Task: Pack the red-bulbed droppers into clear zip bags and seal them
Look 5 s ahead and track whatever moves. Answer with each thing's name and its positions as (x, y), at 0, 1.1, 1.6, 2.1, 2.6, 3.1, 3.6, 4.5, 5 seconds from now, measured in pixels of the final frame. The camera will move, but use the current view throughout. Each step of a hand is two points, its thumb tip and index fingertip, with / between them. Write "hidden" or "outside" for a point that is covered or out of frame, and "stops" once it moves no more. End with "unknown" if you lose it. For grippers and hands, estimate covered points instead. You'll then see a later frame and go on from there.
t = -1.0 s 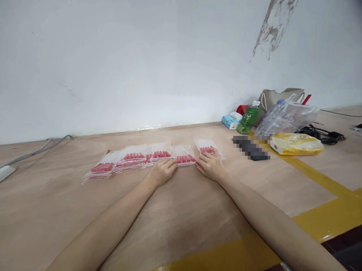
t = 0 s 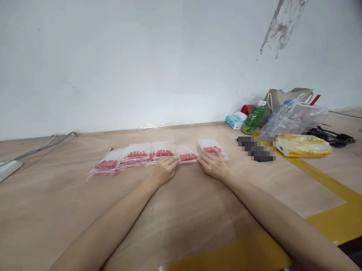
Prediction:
clear zip bag of red droppers: (187, 154) (181, 148) (184, 147) stops
clear zip bag of red droppers: (211, 148) (211, 148) (209, 149) (209, 150) (200, 161) (192, 174) (194, 166) stops
left hand: (178, 163)/(180, 163) (173, 165)/(172, 153) (182, 161)/(183, 149) (190, 158)/(189, 149) (192, 173)/(196, 171) (187, 195)/(191, 194) (186, 177)/(189, 177) (189, 177)/(189, 179) (186, 176)/(184, 179)
right hand: (199, 160)/(198, 161) (181, 152)/(176, 146) (208, 158)/(207, 149) (216, 150)/(211, 146) (203, 172)/(196, 167) (198, 192)/(189, 188) (205, 173)/(200, 172) (194, 176)/(195, 179) (210, 174)/(206, 173)

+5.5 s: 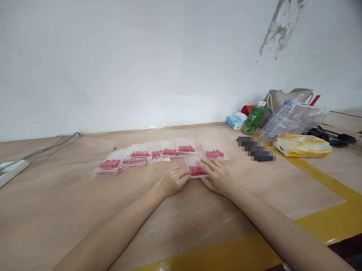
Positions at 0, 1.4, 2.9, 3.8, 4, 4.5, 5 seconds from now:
clear zip bag of red droppers: (196, 166) (199, 143) stops
clear zip bag of red droppers: (214, 151) (214, 170) (174, 170) (172, 172) (171, 171) stops
clear zip bag of red droppers: (169, 149) (182, 144) (185, 146) stops
clear zip bag of red droppers: (156, 151) (170, 147) stops
left hand: (190, 177)/(190, 178) (191, 156)/(188, 146) (164, 185)/(170, 181) (164, 185)/(165, 186) (165, 184)/(166, 185) (164, 187)/(168, 186) (162, 185)/(164, 184)
right hand: (202, 174)/(197, 164) (210, 183)/(211, 167) (187, 178)/(187, 180) (188, 179)/(186, 181) (175, 183)/(172, 184) (171, 184)/(172, 187) (180, 177)/(180, 178)

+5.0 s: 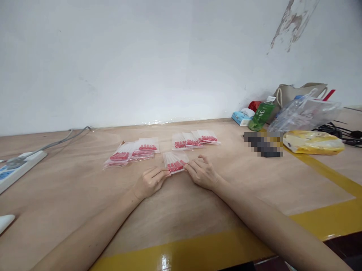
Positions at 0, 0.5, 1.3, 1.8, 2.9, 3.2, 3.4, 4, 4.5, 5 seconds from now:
clear zip bag of red droppers: (176, 163) (173, 163) (188, 135) (190, 138) stops
clear zip bag of red droppers: (148, 145) (148, 145) (148, 145) (147, 145) (170, 159) (170, 161) (168, 161) (166, 159) stops
left hand: (169, 176)/(172, 175) (162, 174)/(163, 174) (146, 156)/(144, 150) (153, 152)/(154, 146) (159, 171)/(164, 167) (159, 172)/(164, 170) (159, 170)/(161, 171) (164, 166)/(166, 166) (166, 168)/(168, 168) (155, 167)/(158, 166)
right hand: (187, 169)/(186, 170) (188, 176)/(193, 167) (196, 135)/(191, 132) (185, 160)/(182, 159) (183, 163)/(181, 164) (182, 165)/(182, 167) (183, 164)/(181, 167) (174, 164)/(175, 166) (171, 166)/(171, 167) (179, 163)/(176, 165)

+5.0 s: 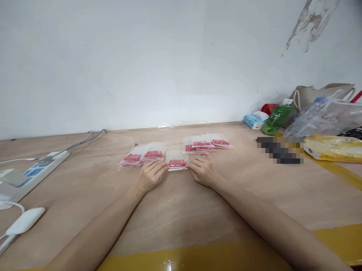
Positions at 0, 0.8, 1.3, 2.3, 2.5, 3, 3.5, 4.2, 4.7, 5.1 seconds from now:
clear zip bag of red droppers: (177, 160) (181, 152) (183, 144) stops
clear zip bag of red droppers: (154, 152) (154, 152) (153, 153) (186, 166) (186, 166) (187, 166) (186, 167) (184, 166) (186, 167) (182, 167)
left hand: (168, 168)/(170, 168) (154, 160)/(157, 150) (154, 160)/(158, 155) (178, 183)/(182, 177) (179, 184)/(182, 178) (177, 179)/(180, 177) (176, 177)/(177, 177) stops
right hand: (190, 166)/(187, 168) (192, 155)/(184, 150) (187, 149)/(183, 147) (198, 176)/(196, 177) (199, 175)/(194, 174) (199, 173)/(196, 174) (198, 173)/(199, 175) (186, 176)/(185, 178) (196, 174)/(202, 177) (193, 178)/(192, 170)

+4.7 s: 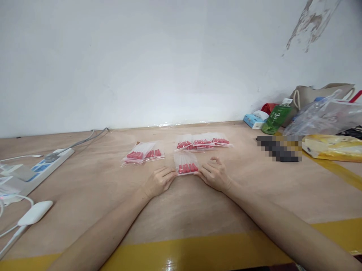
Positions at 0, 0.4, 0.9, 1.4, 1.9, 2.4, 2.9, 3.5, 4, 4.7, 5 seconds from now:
clear zip bag of red droppers: (187, 164) (184, 163) (175, 160) (170, 143) stops
clear zip bag of red droppers: (137, 154) (137, 154) (137, 154) (137, 154) (144, 150) (159, 158) (187, 162) (185, 163) (184, 163) (182, 164) (182, 160)
left hand: (175, 176)/(179, 176) (175, 175)/(178, 174) (172, 163)/(168, 160) (170, 142)/(169, 140) (141, 164)/(143, 155) (165, 170)/(168, 168) (185, 175)/(190, 169) (174, 175)/(177, 175) (176, 176)/(179, 176) (175, 175)/(178, 174) (178, 174)/(181, 174)
right hand: (197, 171)/(202, 174) (194, 175)/(193, 167) (191, 180)/(185, 169) (194, 176)/(190, 172) (195, 175)/(190, 171) (196, 175)/(190, 168) (200, 170)/(195, 168) (198, 173)/(198, 174) (183, 173)/(181, 174) stops

